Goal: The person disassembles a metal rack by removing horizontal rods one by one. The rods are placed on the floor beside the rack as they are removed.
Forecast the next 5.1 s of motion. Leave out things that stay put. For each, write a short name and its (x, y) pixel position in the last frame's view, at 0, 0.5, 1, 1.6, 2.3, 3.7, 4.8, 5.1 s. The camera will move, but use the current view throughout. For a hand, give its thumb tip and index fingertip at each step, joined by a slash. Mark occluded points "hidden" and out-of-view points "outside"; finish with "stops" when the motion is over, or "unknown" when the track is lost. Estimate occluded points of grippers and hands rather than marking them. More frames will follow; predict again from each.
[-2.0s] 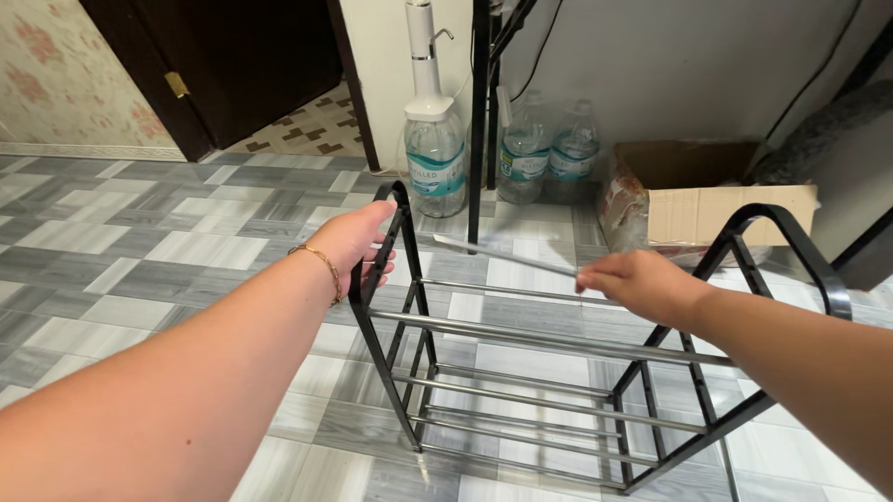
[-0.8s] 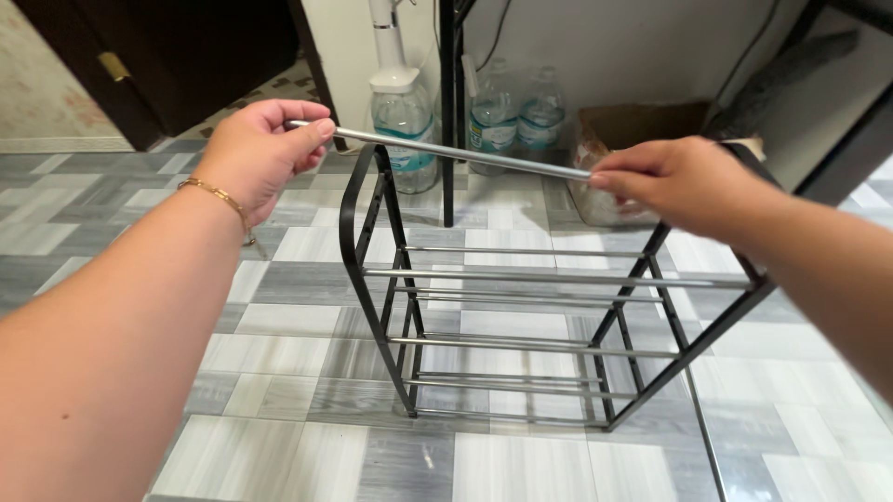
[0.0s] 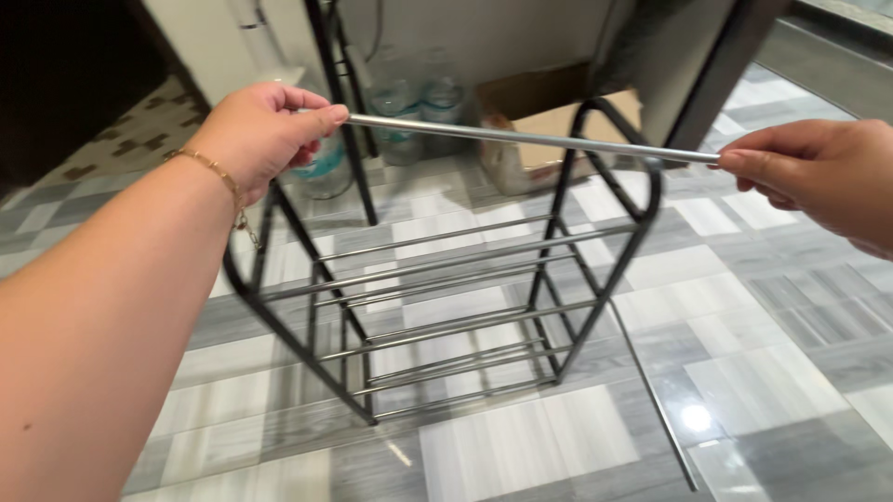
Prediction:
silver metal rod: (523, 138) (768, 170) (775, 308) (657, 361) (647, 379) (611, 383) stops
left hand: (342, 114)/(332, 114) (618, 56)/(606, 67) unknown
right hand: (731, 159)/(725, 166) outside (833, 397)/(820, 400) (707, 433)/(702, 442) (690, 445)/(689, 454) (686, 472)/(709, 476) (525, 349)/(545, 353) (363, 266)/(367, 254)

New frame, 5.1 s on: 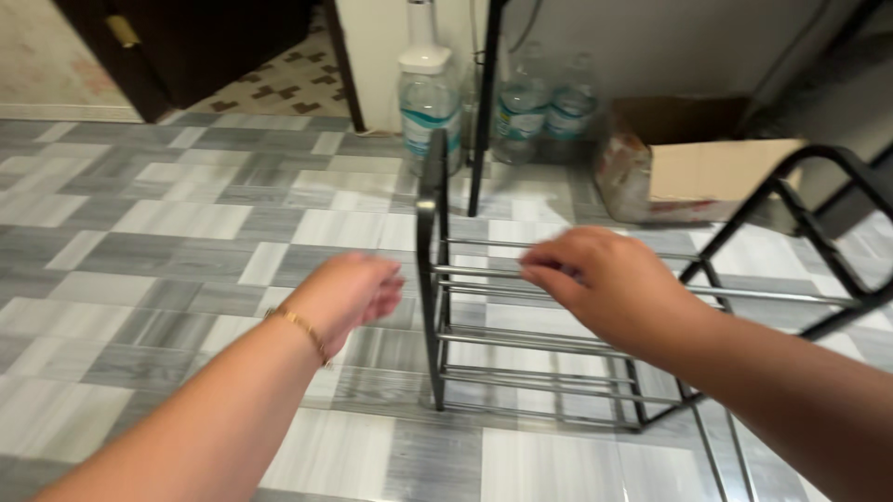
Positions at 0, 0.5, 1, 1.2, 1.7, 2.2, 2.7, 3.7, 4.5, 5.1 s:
black metal shoe rack: (600, 314) (556, 303) (559, 308) (566, 305) (570, 294) (600, 289) (600, 289) (607, 294) (579, 283) (594, 297)
silver metal rod: (649, 286) (586, 286) (597, 277) (602, 266) (614, 265) (623, 260) (611, 260) (608, 265) (586, 280) (748, 281)
left hand: (396, 269)/(397, 277) (424, 238)/(425, 238) (419, 234)/(421, 247) (418, 231)/(421, 241) (424, 230)/(420, 246) (454, 195)/(409, 167) (691, 270)/(671, 246) (701, 279)/(676, 287) (785, 297)/(749, 293) (792, 292)/(740, 305)
right hand: (530, 281)/(529, 267) (421, 269)/(426, 269) (418, 265)/(425, 264) (417, 264)/(426, 264) (421, 270)/(436, 269) (542, 254)/(541, 221) outside (855, 232)/(831, 243) (816, 286)/(800, 275) (803, 307)/(816, 277)

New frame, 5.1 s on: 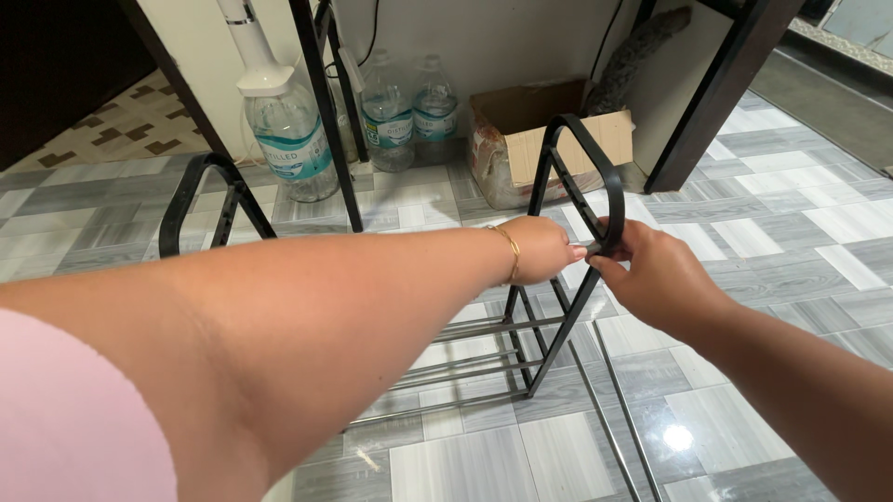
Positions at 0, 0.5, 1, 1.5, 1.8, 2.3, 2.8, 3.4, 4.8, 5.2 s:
black metal shoe rack: (419, 293) (411, 304) (402, 297) (408, 300) (398, 290) (406, 295) (408, 295) (403, 297) (418, 284) (418, 284)
silver metal rod: (551, 248) (558, 261) (533, 263) (423, 293) (406, 294) (524, 262) (420, 291) (429, 287) (476, 343) (508, 323)
left hand: (586, 251)/(555, 270) (578, 259)/(560, 281) (565, 261)/(534, 279) (560, 254)/(529, 281) (544, 266)/(520, 275) (553, 261)/(522, 283) (546, 252)/(527, 279) (547, 262)/(519, 283) (465, 231)/(479, 228) (457, 204)/(459, 201)
right hand: (594, 263)/(604, 234) (595, 263)/(602, 230) (592, 260)/(598, 234) (589, 260)/(594, 239) (589, 258)/(597, 244) (589, 258)/(595, 243) (591, 256)/(597, 238) (591, 253)/(600, 234) (596, 278)/(590, 305) (531, 384)/(535, 403)

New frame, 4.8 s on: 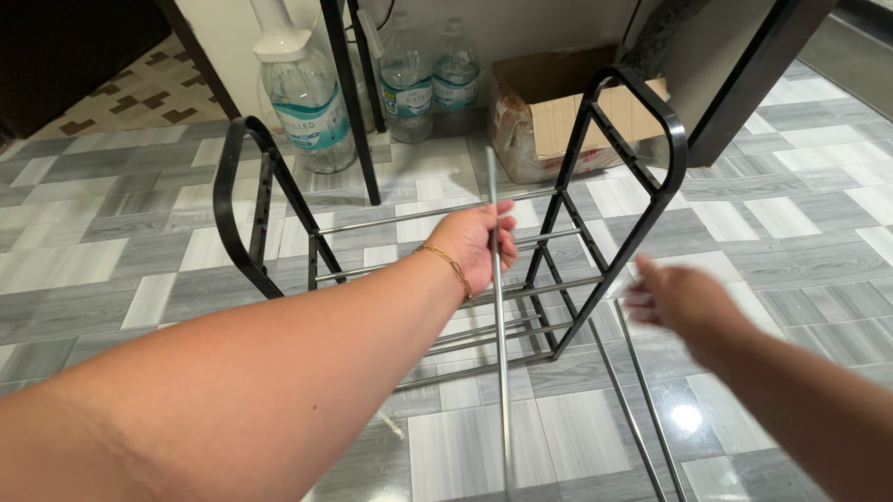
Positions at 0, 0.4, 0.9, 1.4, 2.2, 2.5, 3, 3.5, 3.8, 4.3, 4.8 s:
black metal shoe rack: (446, 258) (446, 258) (446, 258) (446, 258) (446, 258) (446, 258) (446, 258) (446, 258) (446, 258) (446, 258) (491, 278)
silver metal rod: (500, 321) (534, 300) (642, 425) (660, 451) (612, 419) (611, 444) (588, 429) stops
left hand: (491, 207)/(506, 204) (484, 179)/(487, 177) (604, 342)/(606, 345) (621, 367)/(621, 369) (611, 370)/(594, 369) (608, 369)/(591, 366) (598, 361)/(585, 359) (556, 321)/(557, 328) (440, 325)/(447, 328) (332, 355)/(330, 361) (339, 359)/(331, 351)
right hand: (627, 257)/(619, 286) (558, 362)/(561, 381) outside outside (626, 477)/(637, 478) (629, 481)/(642, 481) (632, 471)/(653, 466) (627, 433)/(647, 440) (562, 401)/(583, 413) (475, 339)/(488, 342) (599, 329)/(619, 342)

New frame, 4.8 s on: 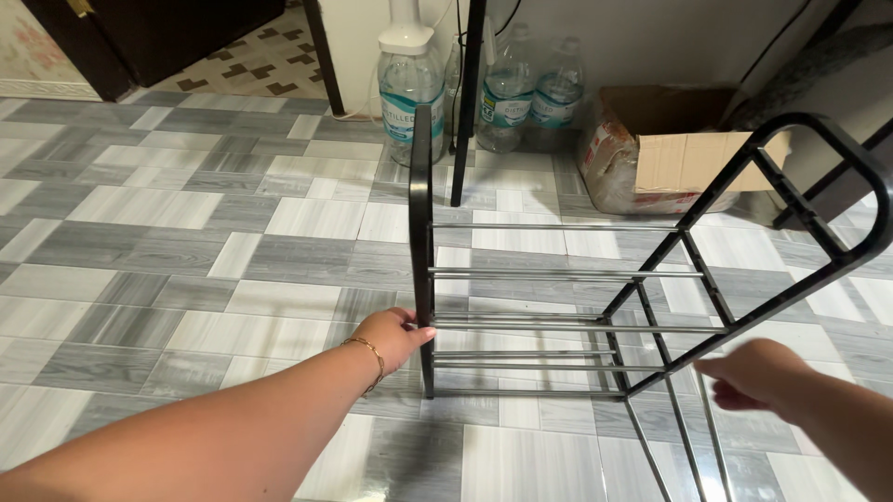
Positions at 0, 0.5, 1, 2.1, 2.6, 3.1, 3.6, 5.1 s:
black metal shoe rack: (586, 286) (570, 272) (560, 277) (574, 272) (572, 274) (574, 279) (551, 284) (561, 291)
silver metal rod: (576, 328) (568, 310) (559, 283) (607, 292) (603, 300) (604, 306) (549, 300) (557, 343)
left hand: (432, 332)/(420, 323) (424, 309)/(406, 297) (411, 283)/(404, 278) (441, 289)/(434, 277) (439, 287)/(432, 273) (429, 287)/(422, 274) (398, 299)/(392, 288) (400, 300)/(393, 294)
right hand: (693, 361)/(713, 379) (720, 314)/(719, 314) (723, 282)/(719, 286) (445, 274)/(454, 273) (443, 275)/(446, 271) (453, 288)/(444, 272) (639, 322)/(632, 302) (497, 333)/(510, 337)

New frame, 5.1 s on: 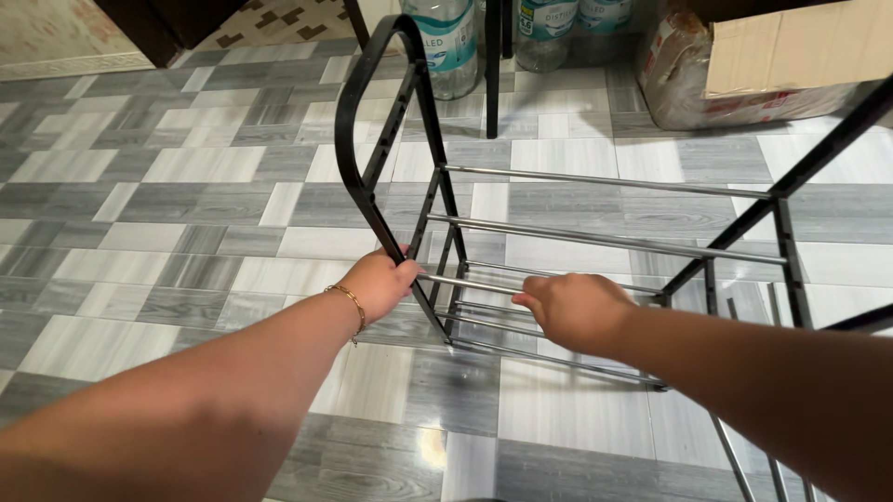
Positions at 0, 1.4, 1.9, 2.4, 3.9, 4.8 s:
black metal shoe rack: (600, 251) (611, 255) (621, 251) (617, 248) (590, 229) (594, 245)
silver metal rod: (600, 307) (573, 316) (575, 311) (715, 332) (594, 268) (599, 262)
left hand: (418, 263)/(414, 255) (789, 361)/(780, 352) (750, 363)/(771, 350) (788, 351)/(747, 363) (815, 280)/(798, 282) (845, 290)/(824, 283)
right hand: (522, 300)/(540, 303) (876, 300)/(870, 286) (881, 298)/(880, 291) (877, 301)/(874, 295) (794, 280)/(795, 273) (809, 272)/(801, 263)

